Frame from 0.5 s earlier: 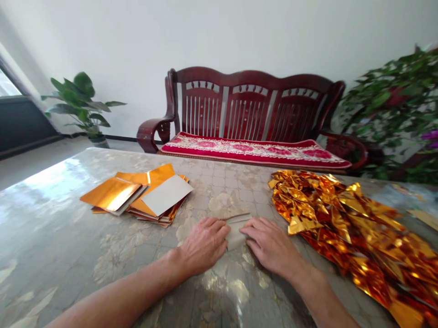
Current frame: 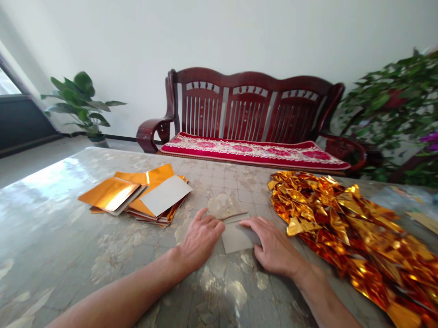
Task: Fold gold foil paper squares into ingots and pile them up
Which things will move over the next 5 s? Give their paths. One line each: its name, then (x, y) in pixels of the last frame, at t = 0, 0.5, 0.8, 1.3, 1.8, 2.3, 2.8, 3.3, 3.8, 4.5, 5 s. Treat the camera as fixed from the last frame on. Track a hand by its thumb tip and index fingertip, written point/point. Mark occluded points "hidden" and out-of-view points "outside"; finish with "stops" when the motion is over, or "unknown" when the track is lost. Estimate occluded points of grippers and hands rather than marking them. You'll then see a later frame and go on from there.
gold foil paper square: (237, 233) (234, 232) (233, 229) (233, 223) (232, 223) (230, 222) (229, 221) (229, 221) (230, 222) (233, 222) (229, 221)
left hand: (219, 229)/(221, 234) (230, 250)/(227, 232) (231, 247)/(226, 232) (218, 229)/(222, 230) (221, 221)/(220, 226) (218, 218)/(216, 220) (216, 218)/(216, 216) (217, 217)/(219, 217) (219, 220)/(220, 222) (225, 236)/(235, 228) (220, 238)/(233, 227)
right hand: (260, 245)/(240, 225) (243, 237)/(237, 228) (242, 232)/(240, 233) (247, 228)/(240, 224) (244, 218)/(241, 223) (243, 219)/(242, 222) (242, 218)/(243, 221) (242, 218)/(244, 222) (242, 218)/(244, 223) (243, 218)/(242, 218) (239, 222)/(236, 219)

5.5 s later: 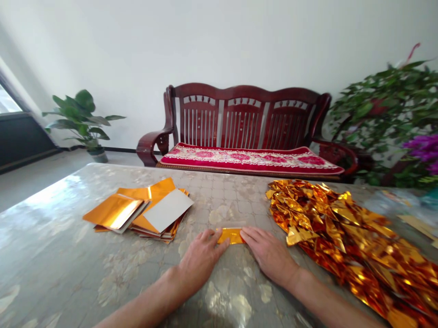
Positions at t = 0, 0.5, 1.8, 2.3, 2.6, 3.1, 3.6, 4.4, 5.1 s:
gold foil paper square: (232, 236) (228, 236) (227, 233) (225, 229) stops
left hand: (217, 253)/(231, 241) (218, 253)/(227, 241) (223, 236)/(220, 243) (212, 232)/(219, 233) (211, 231)/(218, 234) (208, 230)/(217, 230) (207, 230)/(217, 229) (218, 228)/(216, 231) (210, 226)/(216, 227)
right hand: (252, 243)/(240, 235) (236, 261)/(232, 234) (229, 239)/(229, 239) (229, 231)/(229, 236) (230, 227)/(231, 237) stops

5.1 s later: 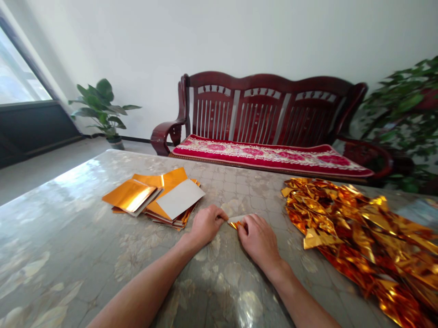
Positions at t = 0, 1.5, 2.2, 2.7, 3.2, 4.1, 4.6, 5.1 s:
gold foil paper square: (234, 224) (237, 224) (238, 225) (238, 225) (242, 224) (248, 226) (250, 232) (252, 235)
left hand: (221, 219)/(226, 220) (229, 222)/(227, 225) (228, 223)/(226, 225) (223, 219)/(227, 220) (232, 236)/(235, 237) (247, 235)/(251, 226) (246, 244)/(252, 232) (250, 248)/(255, 233)

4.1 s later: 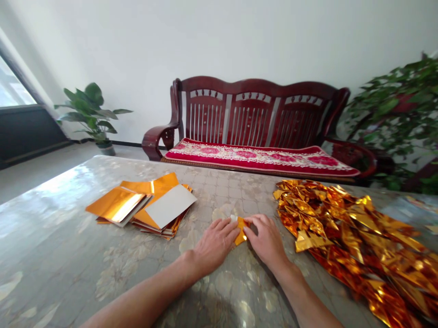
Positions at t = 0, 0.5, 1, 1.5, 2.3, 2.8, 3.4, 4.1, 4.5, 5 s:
gold foil paper square: (240, 231) (242, 237) (244, 240) (242, 242) (241, 244) (241, 246) stops
left hand: (239, 241)/(243, 231) (237, 250)/(244, 237) (241, 254)/(247, 238) (242, 254)/(245, 238) stops
right hand: (246, 225)/(245, 220) (247, 225)/(248, 225) (248, 229)/(247, 230) (248, 231)/(244, 231) (247, 231)/(241, 230) (244, 233)/(240, 234) (244, 235)/(240, 236) stops

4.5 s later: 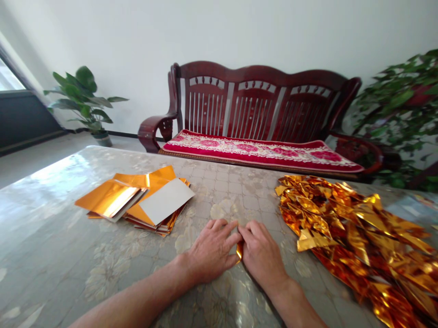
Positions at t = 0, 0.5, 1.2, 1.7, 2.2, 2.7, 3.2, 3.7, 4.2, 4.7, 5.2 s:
gold foil paper square: (240, 246) (241, 245) (241, 246) (241, 245) (243, 242) (241, 242) (243, 242) (244, 243) (242, 242) (241, 236) (235, 236)
left hand: (238, 255)/(242, 237) (240, 254)/(242, 237) (238, 255)/(243, 236) (238, 256)/(245, 233) (239, 256)/(243, 237) (238, 255)/(242, 237) (239, 255)/(244, 237) (240, 253)/(244, 238) (242, 249)/(241, 239) (238, 255)/(236, 254) (232, 235)/(231, 238)
right hand: (246, 235)/(238, 232) (244, 236)/(239, 234) (247, 233)/(238, 223) (254, 239)/(240, 222) (256, 233)/(243, 222) (248, 232)/(238, 227) (251, 225)/(246, 216) (249, 228)/(249, 214) (248, 230)/(247, 216) (247, 229)/(243, 227) (244, 231)/(245, 232)

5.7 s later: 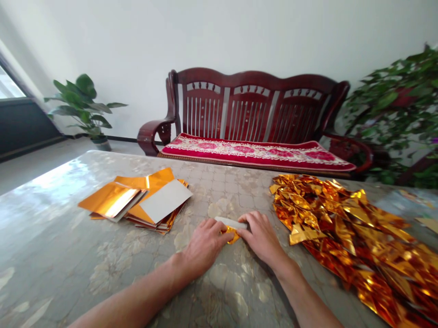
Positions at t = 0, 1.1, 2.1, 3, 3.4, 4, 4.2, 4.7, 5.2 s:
gold foil paper square: (232, 231) (230, 234) (228, 238) (227, 233) (227, 225) (229, 227) (231, 227) (227, 240) (228, 242)
left hand: (229, 241)/(237, 236) (219, 224)/(222, 225) (221, 230)/(220, 235) (218, 227)/(217, 229) (217, 224)/(219, 229) (227, 240)/(223, 248) (240, 257)/(234, 256) (224, 216)/(225, 223) (226, 223)/(227, 227)
right hand: (241, 228)/(240, 224) (240, 227)/(237, 229) (238, 230)/(242, 237) (237, 230)/(240, 236) (244, 223)/(241, 228) (233, 223)/(234, 235) (235, 223)/(235, 235) (229, 231)/(234, 245) (230, 230)/(233, 245)

